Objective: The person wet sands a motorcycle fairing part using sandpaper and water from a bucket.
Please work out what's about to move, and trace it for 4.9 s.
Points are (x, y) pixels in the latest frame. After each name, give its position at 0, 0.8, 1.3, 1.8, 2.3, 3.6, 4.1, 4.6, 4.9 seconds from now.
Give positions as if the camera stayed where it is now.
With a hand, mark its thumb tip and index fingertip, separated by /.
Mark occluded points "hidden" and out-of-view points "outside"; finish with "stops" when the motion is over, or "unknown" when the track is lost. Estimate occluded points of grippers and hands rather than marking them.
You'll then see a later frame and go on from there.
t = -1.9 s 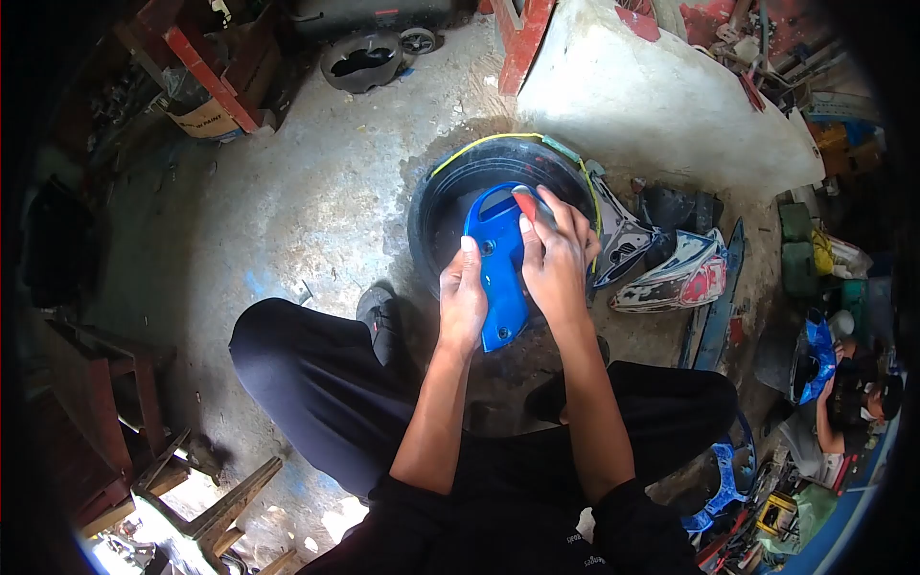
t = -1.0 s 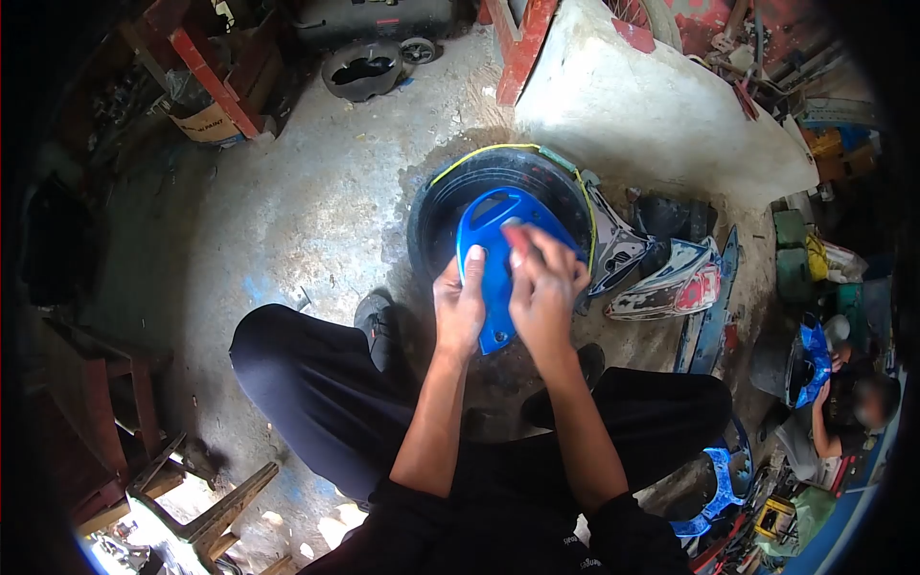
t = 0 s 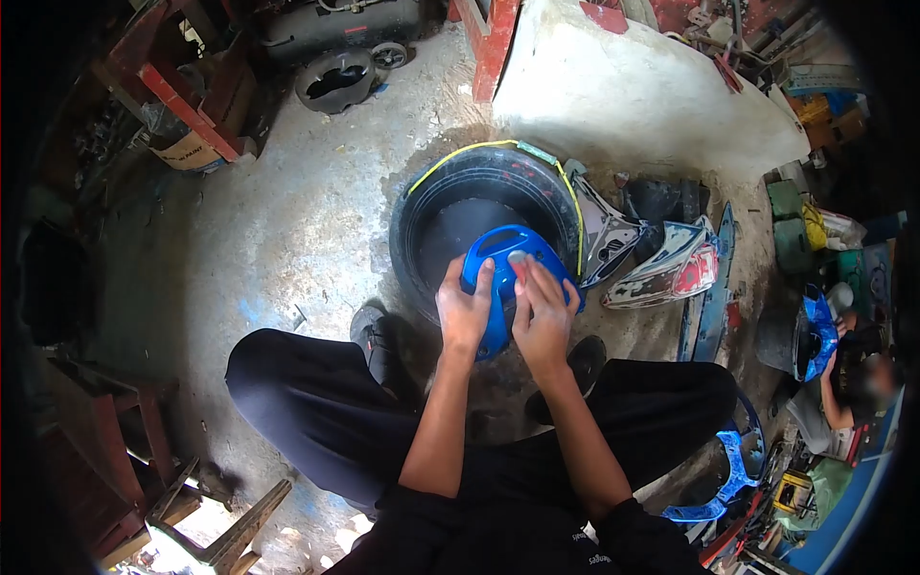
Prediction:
folded red and grey sandpaper: (519, 266) (491, 271) (518, 249) (539, 244) (561, 249) (551, 239) (540, 235) (516, 260) (519, 248)
left hand: (488, 263)/(475, 257) (470, 258)/(475, 263) (465, 259)/(473, 267) (460, 260)/(472, 269) (470, 260)/(472, 261) stops
right hand: (520, 289)/(523, 267) (502, 295)/(491, 277) (520, 277)/(513, 261) (536, 266)/(536, 243) (547, 268)/(545, 250) (547, 258)/(547, 235) (533, 259)/(529, 236) (520, 283)/(514, 256) (520, 274)/(517, 246)

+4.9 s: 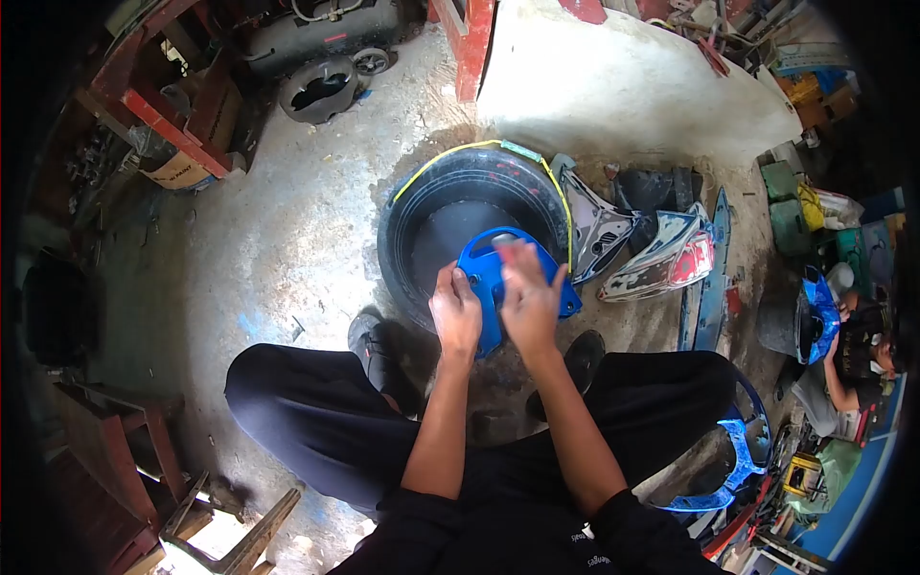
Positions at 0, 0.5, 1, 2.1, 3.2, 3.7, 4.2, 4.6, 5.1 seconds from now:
folded red and grey sandpaper: (506, 250) (535, 246) (540, 246) (484, 247) (479, 263) (536, 240) (536, 266) (522, 244) (520, 244)
right hand: (508, 276)/(504, 248) (535, 273)/(540, 249) (537, 271)/(537, 248) (488, 272)/(484, 244) (495, 293)/(481, 272) (528, 261)/(527, 239) (535, 292)/(540, 269) (521, 275)/(522, 247) (532, 270)/(532, 241)

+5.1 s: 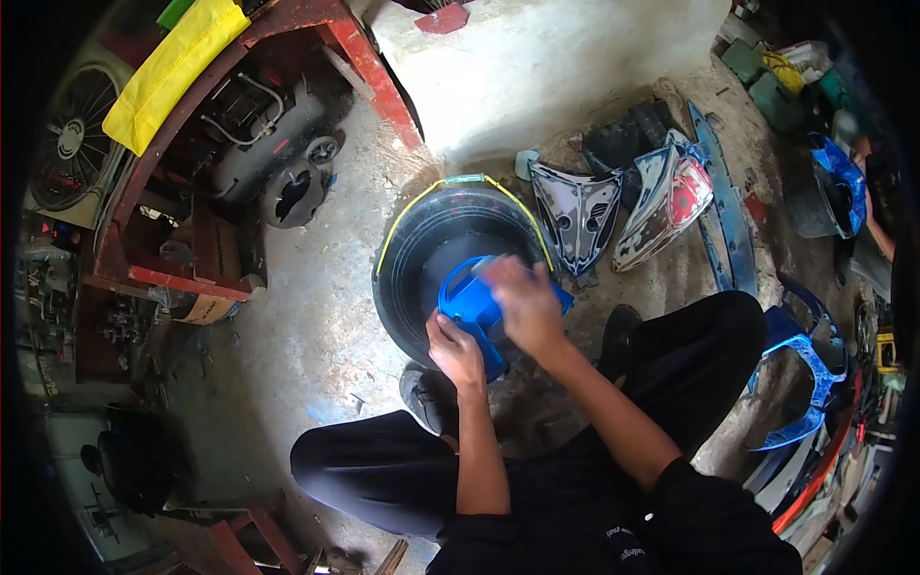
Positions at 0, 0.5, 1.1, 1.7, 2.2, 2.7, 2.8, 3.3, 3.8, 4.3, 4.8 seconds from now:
blue plastic fairing part: (483, 300) (483, 300) (483, 300) (488, 302) (489, 301) (491, 300) (494, 299) (493, 297) (490, 304) (503, 315) (488, 299)
folded red and grey sandpaper: (486, 270) (505, 251) (491, 256) (492, 283) (480, 273) (460, 275) (467, 302) (457, 295) (459, 274) (478, 275) (490, 278)
right hand: (507, 288)/(495, 262) (508, 280)/(499, 258) (499, 281)/(500, 256) (502, 304)/(502, 279) (494, 294)/(489, 266) (471, 294)/(466, 271) (481, 320)/(474, 298) (470, 314)/(463, 291) (472, 298)/(466, 274) (483, 290)/(481, 267) (499, 301)/(495, 275)

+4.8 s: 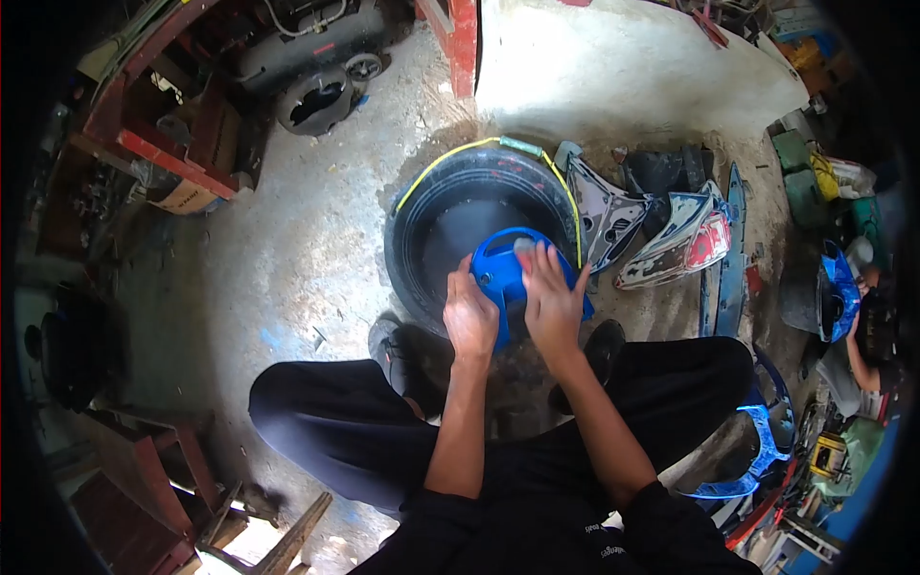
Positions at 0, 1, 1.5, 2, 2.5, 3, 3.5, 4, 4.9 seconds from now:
folded red and grey sandpaper: (523, 254) (528, 235) (532, 240) (547, 263) (537, 244) (526, 247) (539, 259) (535, 248) (532, 231)
right hand: (525, 280)/(528, 253) (529, 260)/(534, 232) (535, 265)/(540, 236) (547, 288)/(555, 259) (539, 270)/(542, 241) (533, 271)/(532, 244) (536, 278)/(538, 250) (537, 273)/(540, 245) (537, 256)/(540, 228)

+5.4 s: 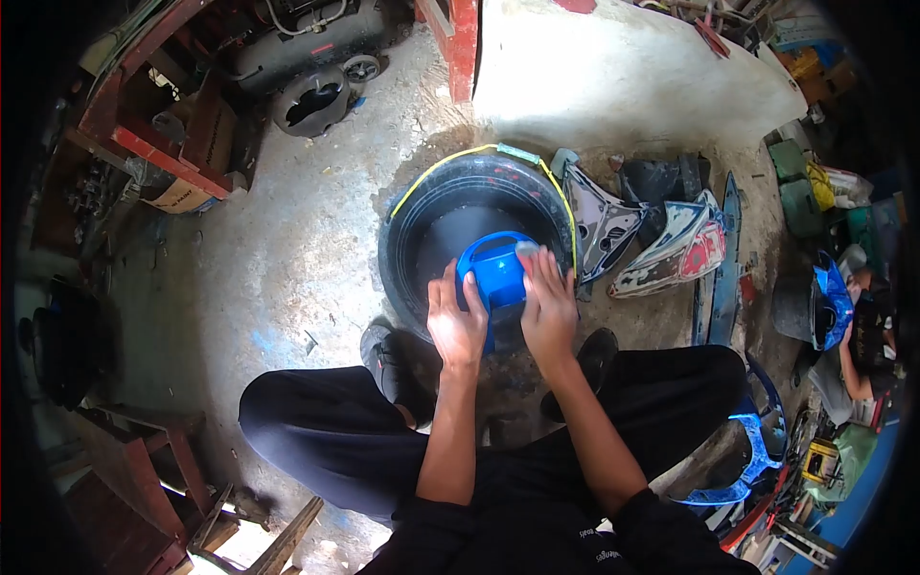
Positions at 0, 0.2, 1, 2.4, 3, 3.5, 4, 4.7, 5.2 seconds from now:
folded red and grey sandpaper: (526, 254) (515, 216) (518, 234) (482, 265) (505, 268) (469, 290) (509, 264) (474, 267) (464, 284)
left hand: (468, 276)/(454, 261) (469, 279)/(452, 256) (458, 291)/(451, 285) (465, 294)/(458, 283) (458, 293)/(451, 283) (457, 292)/(452, 285) (455, 295)/(453, 282) (448, 298)/(446, 286) (450, 297)/(447, 287)
right hand: (529, 281)/(535, 255) (520, 234)/(522, 209) (523, 258)/(521, 240) (507, 291)/(485, 267) (518, 291)/(506, 271) (500, 307)/(485, 293) (517, 288)/(512, 272) (505, 287)/(492, 264) (488, 303)/(472, 292)

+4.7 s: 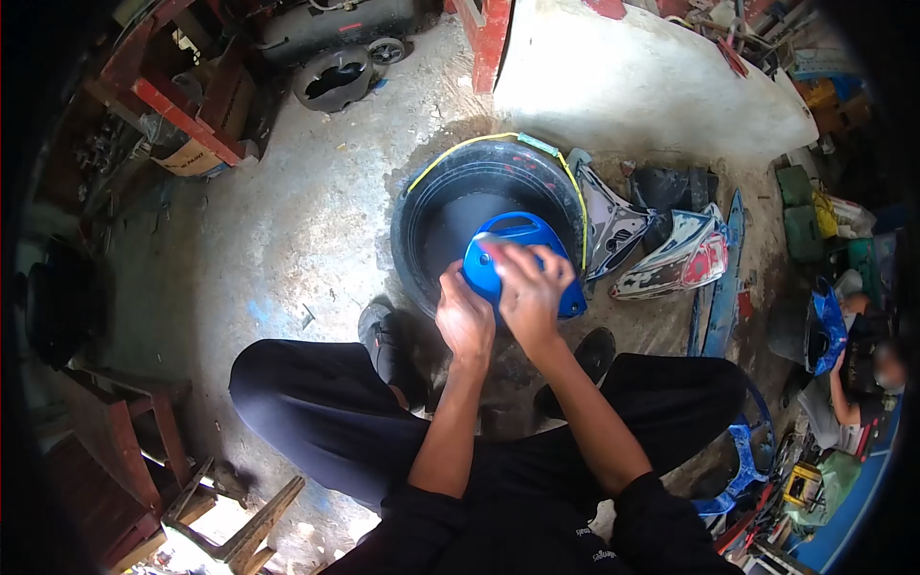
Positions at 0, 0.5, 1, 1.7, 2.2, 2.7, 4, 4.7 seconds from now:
folded red and grey sandpaper: (489, 246) (476, 262) (506, 245) (478, 262) (502, 253) (535, 238) (539, 236) (545, 235)
right hand: (517, 269)/(507, 244) (499, 283)/(484, 270) (519, 276)/(501, 254) (512, 280)/(493, 259) (522, 277)/(507, 255) (538, 265)/(534, 251) (542, 267)/(536, 253) (556, 271)/(545, 254)

